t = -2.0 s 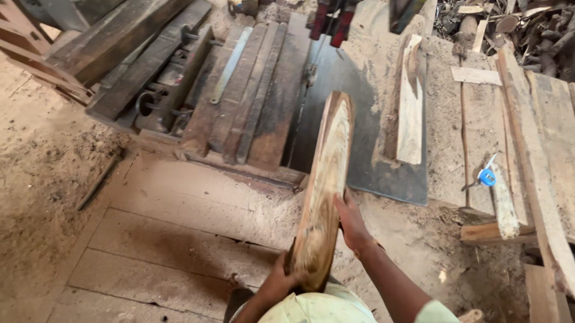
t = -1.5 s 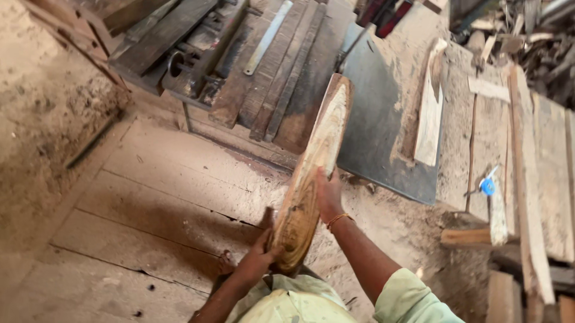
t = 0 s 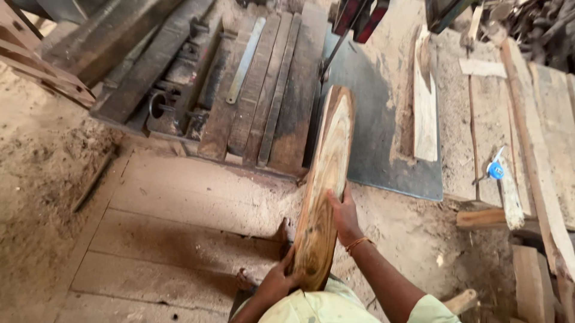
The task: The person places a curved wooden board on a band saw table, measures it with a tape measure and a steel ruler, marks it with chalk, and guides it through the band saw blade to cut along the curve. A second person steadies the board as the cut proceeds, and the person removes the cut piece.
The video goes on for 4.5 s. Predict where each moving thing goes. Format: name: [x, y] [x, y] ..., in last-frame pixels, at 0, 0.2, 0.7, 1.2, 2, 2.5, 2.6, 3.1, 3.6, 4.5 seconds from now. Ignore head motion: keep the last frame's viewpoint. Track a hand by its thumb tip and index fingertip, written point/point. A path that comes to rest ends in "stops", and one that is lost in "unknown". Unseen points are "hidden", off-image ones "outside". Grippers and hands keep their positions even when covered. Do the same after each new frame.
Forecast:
thick wooden board with oval grain: [326, 184] [330, 174] [335, 157] [333, 152] [335, 153] [336, 141] [336, 136] [336, 118] [333, 155] [329, 161]
left hand: [311, 270]/[297, 242] [317, 253]/[304, 231] [324, 236]/[310, 217] [323, 226]/[307, 209] [322, 228]/[307, 209] [323, 211]/[308, 193] [322, 208]/[308, 191] [325, 187]/[309, 174] [318, 236]/[304, 216] [313, 242]/[300, 225]
right hand: [332, 191]/[337, 178] [337, 182]/[339, 168] [342, 163]/[341, 155] [342, 156]/[340, 148] [342, 157]/[338, 149] [343, 142]/[338, 136] [343, 139]/[339, 133] [344, 123]/[339, 118] [338, 161]/[338, 150] [334, 169]/[336, 156]

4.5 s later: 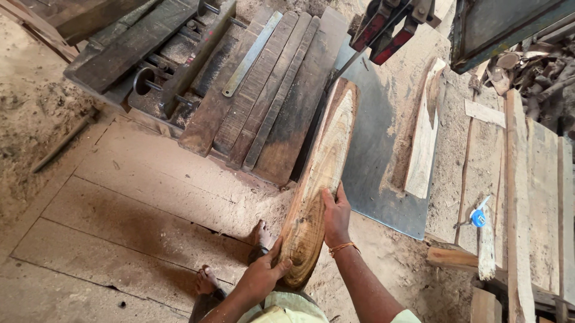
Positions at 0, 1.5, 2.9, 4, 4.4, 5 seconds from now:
thick wooden board with oval grain: [323, 179] [329, 161] [339, 128] [342, 113] [342, 103] [342, 98]
left hand: [289, 261]/[279, 239] [297, 235]/[286, 214] [308, 200]/[293, 186] [319, 163]/[305, 162] [321, 148]/[312, 157] [323, 142]/[312, 149]
right hand: [326, 188]/[330, 175] [333, 166]/[339, 155] [341, 136]/[340, 128] [338, 146]/[337, 138] [339, 132]/[337, 127] [334, 140]/[338, 134]

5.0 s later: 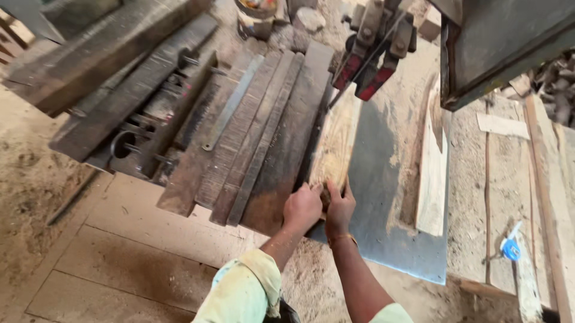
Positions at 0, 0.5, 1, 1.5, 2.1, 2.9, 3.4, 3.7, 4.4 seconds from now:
thick wooden board with oval grain: [337, 135] [341, 125] [344, 109] [346, 101] [348, 90] [352, 66] [382, 101] [387, 151] [375, 188]
left hand: [320, 184]/[311, 191] [322, 175]/[312, 180] [253, 177]/[245, 162] [250, 180]/[242, 167] [251, 180]/[242, 167] [249, 178]/[243, 165] [250, 177]/[246, 165] [307, 189]/[310, 171] [310, 297]/[299, 279]
right hand: [332, 181]/[337, 172] [336, 164]/[339, 154] [341, 137]/[344, 127] [346, 118]/[346, 111] [351, 99]/[349, 92] [349, 71]/[358, 62] [377, 115]/[399, 96] [381, 204]/[412, 188] [349, 235]/[396, 219]

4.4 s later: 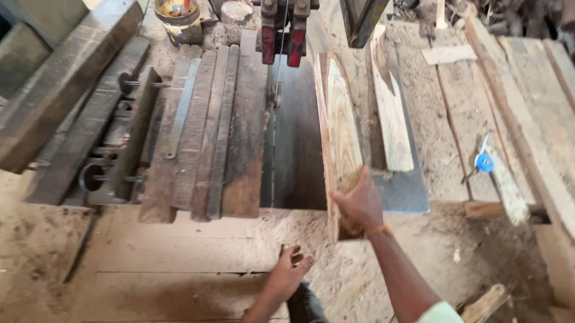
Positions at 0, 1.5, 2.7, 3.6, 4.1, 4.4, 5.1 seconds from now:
thick wooden board with oval grain: [341, 144] [285, 201] [303, 195] [297, 186] [299, 192] [298, 184] [298, 174]
left hand: [312, 259]/[300, 248] [277, 286]/[269, 290] [298, 273]/[278, 259] [293, 264]/[274, 247] [295, 273]/[276, 253] [293, 265]/[275, 246] [294, 249]/[275, 235]
right hand: [331, 193]/[369, 166] [284, 204]/[296, 188] [306, 210]/[307, 191] [304, 202]/[303, 187] [306, 208]/[307, 192] [304, 201]/[304, 185] [306, 189]/[304, 175]

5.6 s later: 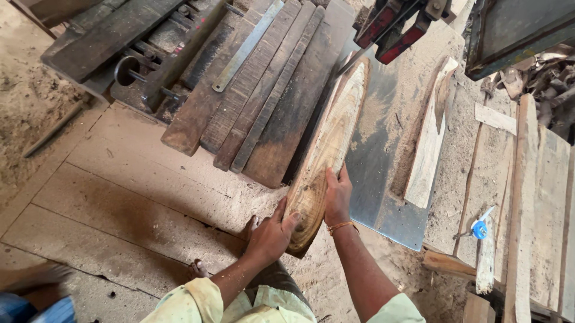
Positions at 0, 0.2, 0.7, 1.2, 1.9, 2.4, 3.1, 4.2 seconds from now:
thick wooden board with oval grain: [329, 154] [332, 148] [334, 137] [339, 119] [333, 143] [340, 128] [346, 106] [354, 86]
left hand: [297, 214]/[280, 196] [300, 207]/[280, 190] [303, 195]/[279, 193] [314, 184]/[293, 186] [302, 217]/[283, 205] [309, 195]/[290, 188] [321, 162]/[301, 159] [328, 136]/[316, 141]
right hand: [330, 168]/[332, 155] [333, 162]/[335, 150] [336, 151]/[334, 141] [342, 135]/[339, 126] [333, 161]/[331, 151] [341, 142]/[339, 135] [350, 116]/[347, 108] [346, 130]/[345, 122]

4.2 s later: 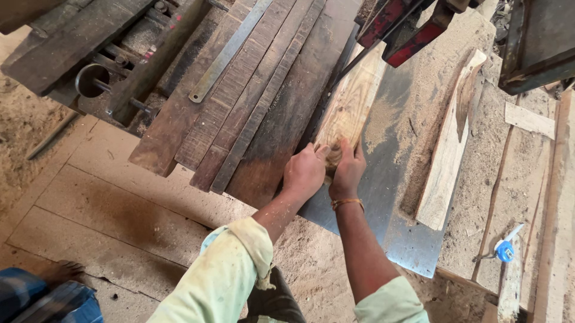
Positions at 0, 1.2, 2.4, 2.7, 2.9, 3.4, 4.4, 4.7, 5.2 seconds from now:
thick wooden board with oval grain: [357, 90] [371, 64] [377, 46] [378, 42] [377, 39] [390, 22] [384, 173] [363, 199] [275, 236]
left hand: [325, 147]/[313, 151] [210, 139]/[195, 121] [210, 140]/[196, 122] [210, 140]/[195, 122] [209, 140]/[196, 122] [208, 136]/[194, 119] [328, 193]/[311, 156] [304, 272]/[288, 250] [229, 322]/[224, 305]
right hand: [347, 140]/[347, 130] [369, 88]/[364, 81] [381, 67]/[379, 59] [383, 62]/[381, 53] [382, 58]/[380, 48] [403, 17]/[411, 15] [362, 201]/[401, 187] [329, 227]/[379, 217] [276, 240]/[288, 223]

